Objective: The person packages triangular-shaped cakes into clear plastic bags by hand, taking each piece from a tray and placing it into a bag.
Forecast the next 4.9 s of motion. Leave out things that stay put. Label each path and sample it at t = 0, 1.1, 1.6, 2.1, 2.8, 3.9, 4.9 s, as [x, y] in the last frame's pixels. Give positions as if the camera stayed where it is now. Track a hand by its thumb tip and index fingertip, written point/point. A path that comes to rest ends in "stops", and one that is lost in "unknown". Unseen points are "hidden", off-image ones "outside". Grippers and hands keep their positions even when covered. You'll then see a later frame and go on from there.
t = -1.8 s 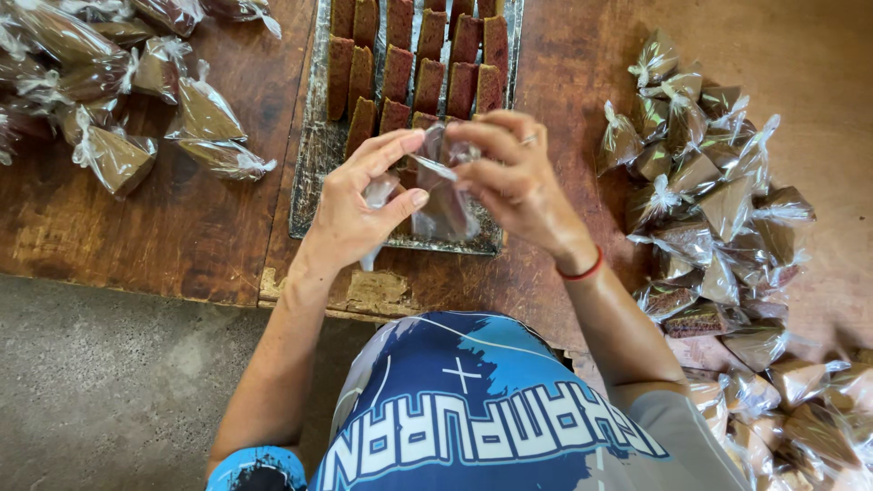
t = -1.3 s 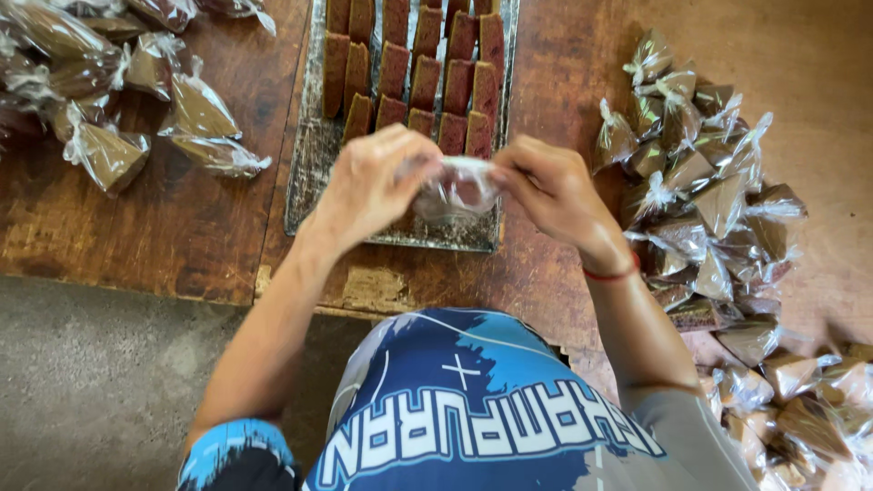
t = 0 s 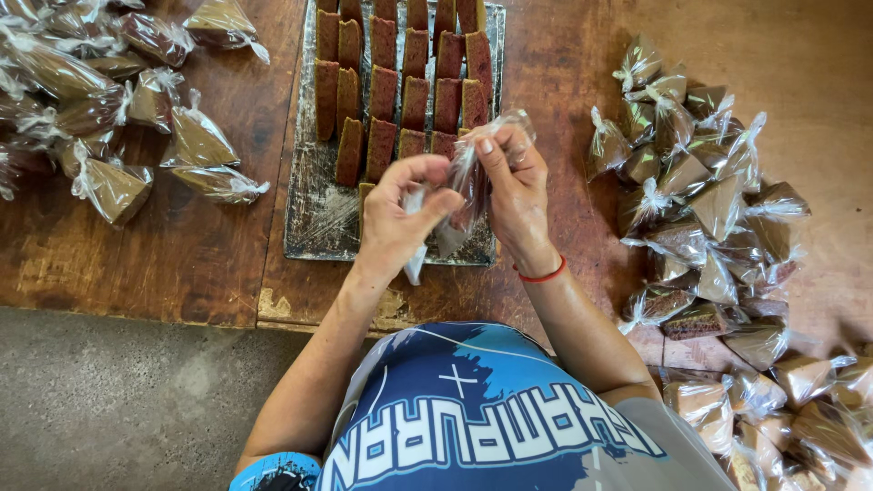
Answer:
triangular cake slice: [468, 191] [461, 177] [436, 122] [443, 237] hidden [195, 68] [195, 68]
clear plastic bag: [477, 170] [461, 167] [429, 129] [442, 230] [413, 204] [195, 64] [195, 64]
clear plastic bag: hidden hidden hidden hidden hidden [427, 189] [434, 230]
bunch of clear plastic bags: [413, 245] hidden [380, 246] [382, 262] [384, 284] [427, 243] [417, 285]
left hand: [454, 201]/[439, 169] [443, 159]/[442, 149] [408, 149]/[421, 163] [429, 193]/[421, 183] [418, 212]/[418, 212] [413, 180]/[409, 172] [422, 225]/[426, 226]
right hand: [487, 144]/[477, 146] [503, 139]/[497, 145] [434, 209]/[435, 196] [434, 178]/[426, 176] [431, 211]/[428, 202] [438, 192]/[434, 183] [428, 245]/[437, 234]

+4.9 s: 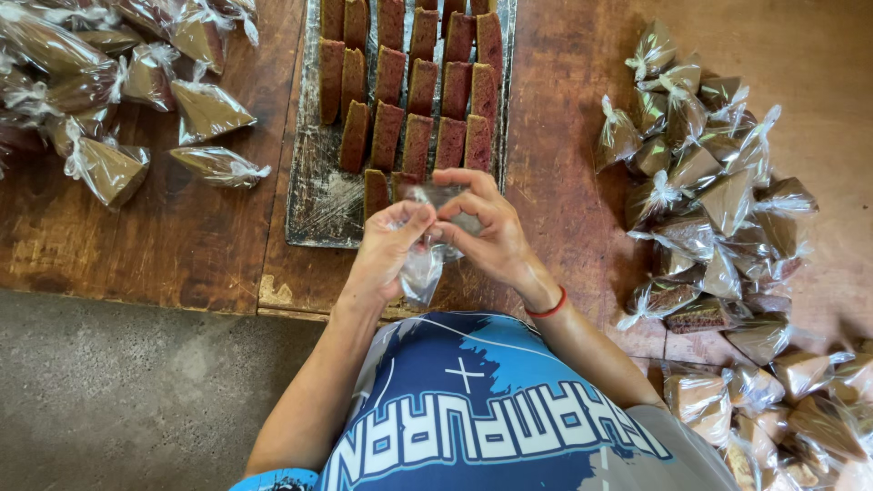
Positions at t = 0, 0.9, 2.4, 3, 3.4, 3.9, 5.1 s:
triangular cake slice: [405, 185] [436, 221] [431, 207] [407, 206] [435, 222] [438, 214] hidden
clear plastic bag: [439, 218] [380, 198] [431, 198] [406, 186] [438, 214] [437, 206] hidden
bunch of clear plastic bags: [420, 273] hidden hidden [387, 240] [394, 244] [404, 249] [434, 217]
left hand: [427, 212]/[431, 213] [353, 194]/[360, 157] [402, 165]/[397, 160] [405, 167]/[412, 167] [434, 189]/[435, 175] [427, 197]/[427, 192] [420, 172]/[419, 176]
right hand: [433, 233]/[442, 222] [446, 212]/[419, 181] [464, 178]/[463, 176] [428, 198]/[415, 192] [443, 178]/[440, 180] [442, 192]/[445, 187] [509, 158]/[503, 163]

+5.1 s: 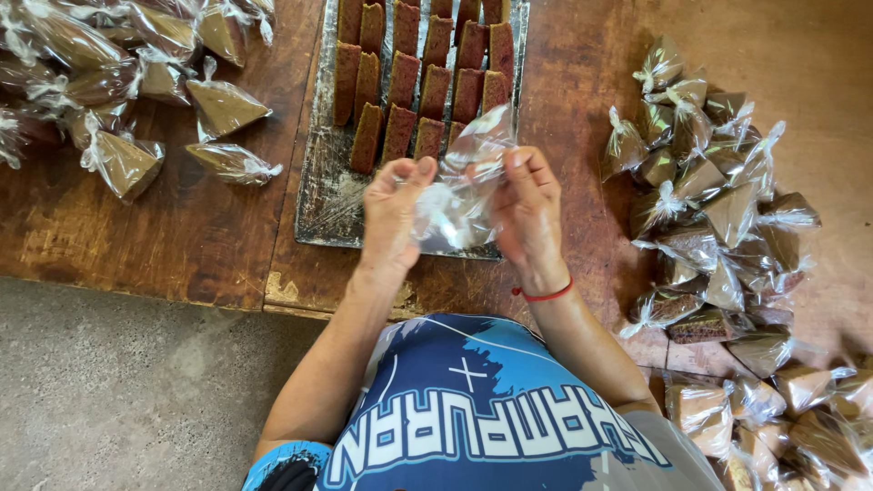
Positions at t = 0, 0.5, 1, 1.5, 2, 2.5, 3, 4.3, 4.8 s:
triangular cake slice: hidden hidden [381, 179] [381, 179] [381, 179] [381, 179] [422, 142] [380, 180] [391, 142]
clear plastic bag: [480, 157] [473, 192] [463, 198] [449, 184] [410, 195] [388, 211] [367, 182] [380, 175] [404, 156]
bunch of clear plastic bags: [439, 218] [417, 230] [432, 241] [433, 265] [391, 266] [352, 266] [315, 266] [334, 253] [370, 282]
left hand: [426, 172]/[425, 177] [459, 177]/[462, 156] [449, 180]/[452, 171] [449, 207]/[445, 205] [394, 209]/[397, 198] [364, 246]/[362, 202] [325, 214]/[325, 165] [359, 190]/[359, 150] [382, 240]/[367, 227]
right hand: [515, 160]/[509, 165] [489, 184]/[495, 181] [476, 178]/[492, 160] [456, 198]/[480, 179] [439, 192]/[446, 195] [391, 220]/[392, 183] [448, 157]/[453, 140] [411, 215]/[419, 206] [456, 214]/[453, 217]

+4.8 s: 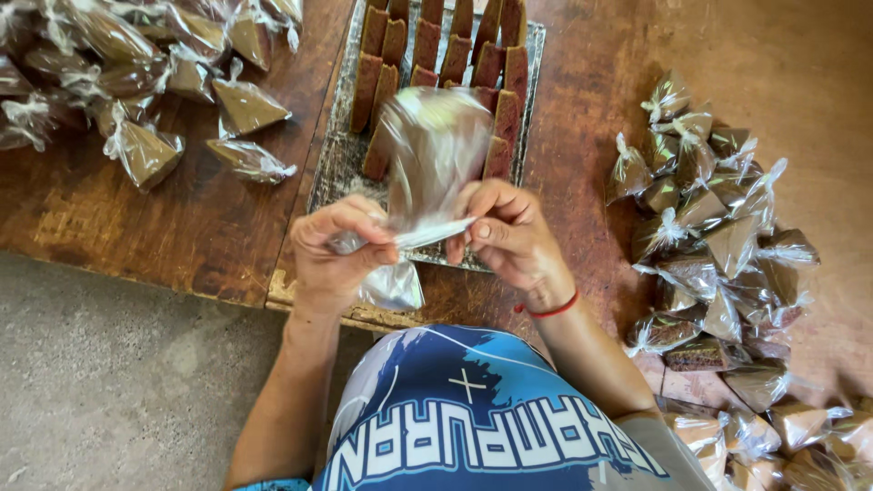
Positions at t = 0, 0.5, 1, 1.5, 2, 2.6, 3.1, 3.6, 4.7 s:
triangular cake slice: [434, 150] [411, 227] [438, 248] [437, 232] [453, 229] [486, 255] [493, 257] hidden hidden
clear plastic bag: [434, 166] [414, 218] [438, 242] [437, 225] [454, 226] [488, 252] [499, 259] hidden hidden
bunch of clear plastic bags: [391, 284] [384, 263] [398, 266] [412, 270] [267, 193] [314, 269] [321, 278] [382, 257] hidden
left hand: [405, 244]/[394, 230] [400, 190]/[405, 192] [433, 213]/[433, 204] [422, 209]/[426, 204] [184, 128]/[192, 132] [283, 218]/[281, 213] [301, 238]/[291, 228] [372, 207]/[350, 174] [394, 211]/[380, 184]
right hand: [478, 225]/[475, 228] [427, 233]/[420, 226] [440, 205]/[437, 203] [436, 204]/[433, 194] [453, 199]/[452, 202] [467, 286]/[481, 223] [514, 273]/[511, 256] [384, 233]/[376, 208] [532, 166]/[534, 172]

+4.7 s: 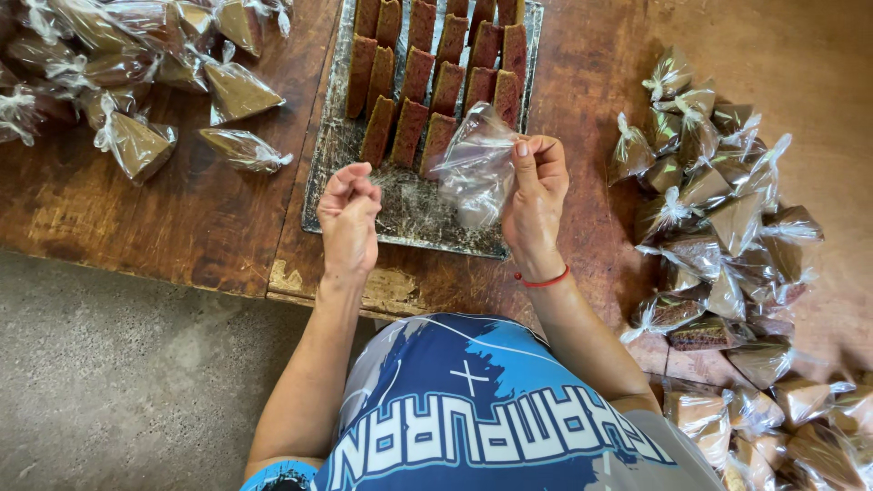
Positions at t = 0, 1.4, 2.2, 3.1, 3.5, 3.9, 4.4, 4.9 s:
triangular cake slice: [497, 146] [497, 146] [497, 146] [534, 154] [518, 147] [470, 154] [460, 187] [436, 176]
clear plastic bag: [477, 164] [492, 188] [478, 197] [452, 172] [449, 170] [459, 200] [465, 204] [434, 173]
triangular cake slice: [469, 143] [469, 143] [469, 143] [512, 152] [478, 175] stops
left hand: [384, 194]/[368, 167] [479, 185]/[480, 177] [462, 196]/[467, 186] [430, 187]/[432, 135] [427, 180]/[435, 127] [439, 175]/[458, 121] [448, 181]/[472, 116] [405, 147]/[397, 113]
right hand: [525, 143]/[526, 149] [502, 168]/[512, 168] [500, 183]/[500, 185] [541, 154]/[545, 144] [538, 156]/[530, 135] [496, 178]/[485, 164] [450, 180]/[442, 173] [445, 161]/[454, 166]

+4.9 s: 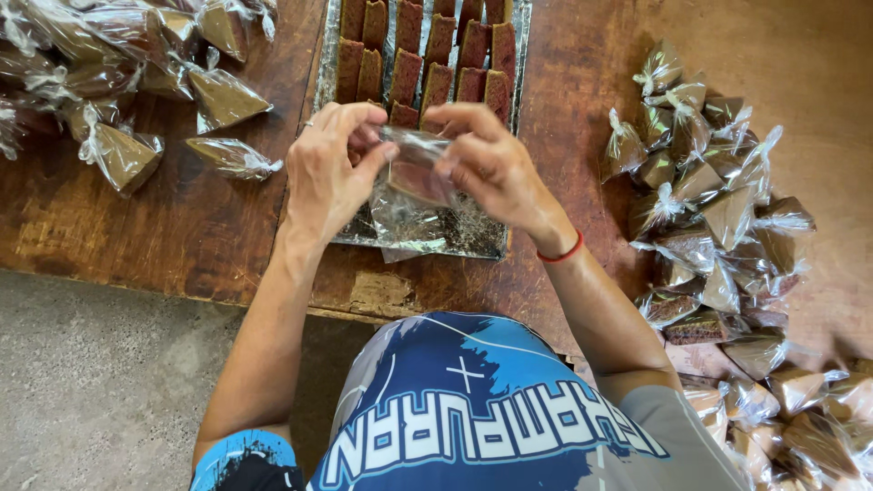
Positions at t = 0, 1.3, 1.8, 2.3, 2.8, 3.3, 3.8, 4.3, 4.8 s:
triangular cake slice: [420, 177] [419, 216] [407, 214] [397, 215] [170, 128] stops
clear plastic bag: [415, 175] [419, 207] [407, 207] [397, 207] [170, 128] stops
bunch of clear plastic bags: [412, 240] [412, 240] [412, 240] [412, 240] [408, 224] [430, 209] [436, 226] [456, 178] [455, 179]
left hand: [391, 148]/[382, 114] [411, 184]/[420, 189] [397, 188]/[386, 186] [356, 177]/[361, 181] [401, 214]/[379, 188] [423, 203]/[413, 196] [437, 216]/[426, 203] [402, 196]/[399, 163] [409, 186]/[404, 179]
right hand: [432, 161]/[441, 165] [425, 173]/[415, 163] [418, 206]/[408, 196] [421, 195]/[419, 187] [466, 184]/[461, 174] [449, 205]/[443, 193] [465, 206]/[457, 183] [535, 156]/[523, 161] [507, 166]/[530, 150]

